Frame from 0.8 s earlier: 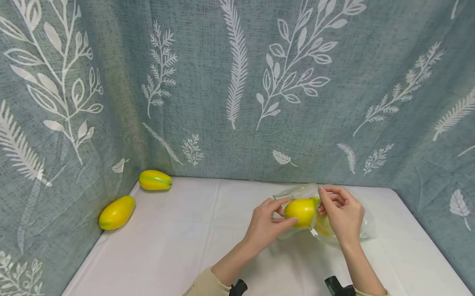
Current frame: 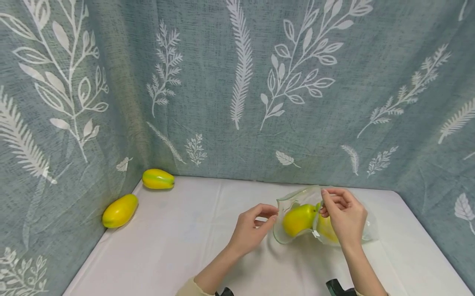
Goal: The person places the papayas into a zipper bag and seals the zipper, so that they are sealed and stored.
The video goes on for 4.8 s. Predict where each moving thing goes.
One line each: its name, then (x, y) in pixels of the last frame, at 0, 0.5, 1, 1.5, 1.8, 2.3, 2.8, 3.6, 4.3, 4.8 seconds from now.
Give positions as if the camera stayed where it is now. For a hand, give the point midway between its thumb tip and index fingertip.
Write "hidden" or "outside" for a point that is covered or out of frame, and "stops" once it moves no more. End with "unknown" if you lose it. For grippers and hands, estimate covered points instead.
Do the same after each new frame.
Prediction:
yellow papaya: (120, 211) (120, 211) (120, 211) (120, 211) (120, 211) (120, 211) (121, 208) (121, 209) (132, 208) (164, 203)
left hand: (267, 211) (235, 205) (208, 199) (183, 200) (164, 198) (129, 199) (114, 205) (110, 208) (119, 206) (150, 202)

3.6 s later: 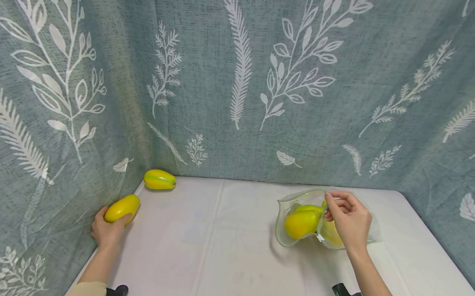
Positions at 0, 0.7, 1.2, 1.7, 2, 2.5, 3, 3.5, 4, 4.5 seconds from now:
yellow papaya: (122, 210) (133, 209) (165, 204) (187, 206) (206, 209) (242, 216) (281, 221) (300, 217) (308, 205) (308, 205)
left hand: (112, 209) (120, 207) (151, 203) (174, 205) (192, 206) (227, 212) (266, 217) (283, 213) (288, 211) (289, 212)

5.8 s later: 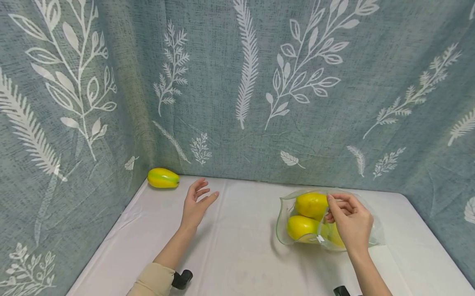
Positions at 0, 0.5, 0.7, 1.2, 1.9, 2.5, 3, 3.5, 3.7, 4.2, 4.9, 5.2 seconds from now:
yellow papaya with green stripe: (163, 178) (163, 178) (163, 178) (163, 177) (164, 177) (164, 177) (164, 177) (165, 177) (165, 177) (170, 176) (204, 186) (216, 191)
left hand: (203, 184) (176, 179) (167, 178) (155, 176) (148, 177) (152, 176) (155, 176) (156, 176) (156, 177) (161, 174) (193, 182) (205, 188)

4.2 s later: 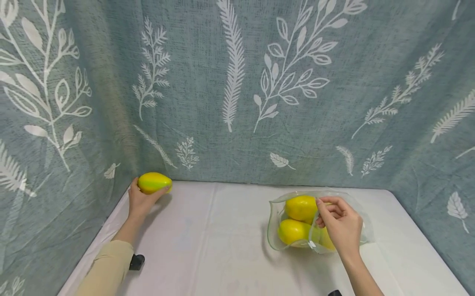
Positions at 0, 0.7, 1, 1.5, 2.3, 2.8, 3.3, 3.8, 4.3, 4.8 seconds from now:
yellow papaya with green stripe: (154, 183) (190, 193) (204, 198) (233, 208) (247, 220) (244, 221) (243, 223) (247, 223) (264, 228) (312, 233)
left hand: (146, 180) (180, 188) (193, 194) (221, 203) (235, 213) (233, 212) (232, 213) (232, 214) (250, 218) (276, 224)

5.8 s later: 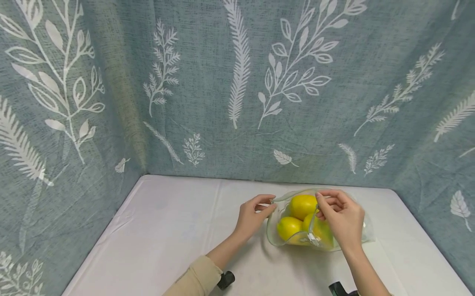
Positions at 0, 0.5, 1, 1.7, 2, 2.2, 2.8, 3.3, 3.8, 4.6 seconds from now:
yellow papaya: (291, 229) (291, 229) (291, 229) (289, 226) (282, 224) (279, 222) (272, 220) stops
yellow papaya: (304, 206) (304, 206) (304, 206) (306, 207) (300, 207) (296, 206) (289, 205) stops
yellow papaya with green stripe: (318, 229) (318, 229) (318, 229) (315, 243) (304, 245) (298, 243) (287, 242) stops
yellow papaya: (331, 228) (331, 228) (331, 228) (329, 226) (322, 226) (318, 226) (311, 226) stops
yellow papaya: hidden hidden (341, 213) (336, 214) (332, 216) (330, 217) stops
clear plastic zipper bag: (320, 219) (322, 222) (321, 223) (316, 224) (311, 224) (308, 224) (305, 222) stops
left hand: (266, 199) (266, 194) (263, 192) (251, 188) (245, 186) (243, 185) (239, 184) (236, 222) (254, 253) (255, 250)
right hand: (306, 193) (303, 203) (299, 245) (293, 262) (283, 265) (275, 269) (255, 260) (255, 257) stops

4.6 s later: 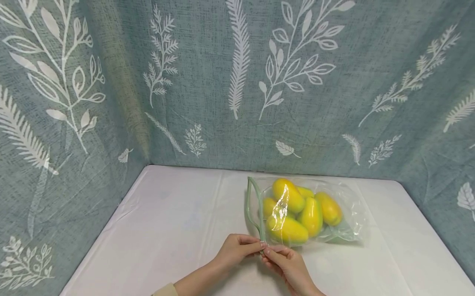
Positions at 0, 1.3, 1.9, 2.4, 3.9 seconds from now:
yellow papaya with green stripe: (287, 229) (286, 232) (284, 237) (284, 240) hidden
yellow papaya: (312, 216) (308, 220) (306, 223) (306, 224) hidden
left hand: (255, 241) (249, 224) (244, 213) (242, 206) unknown
right hand: (253, 245) (249, 254) (248, 261) (250, 266) unknown

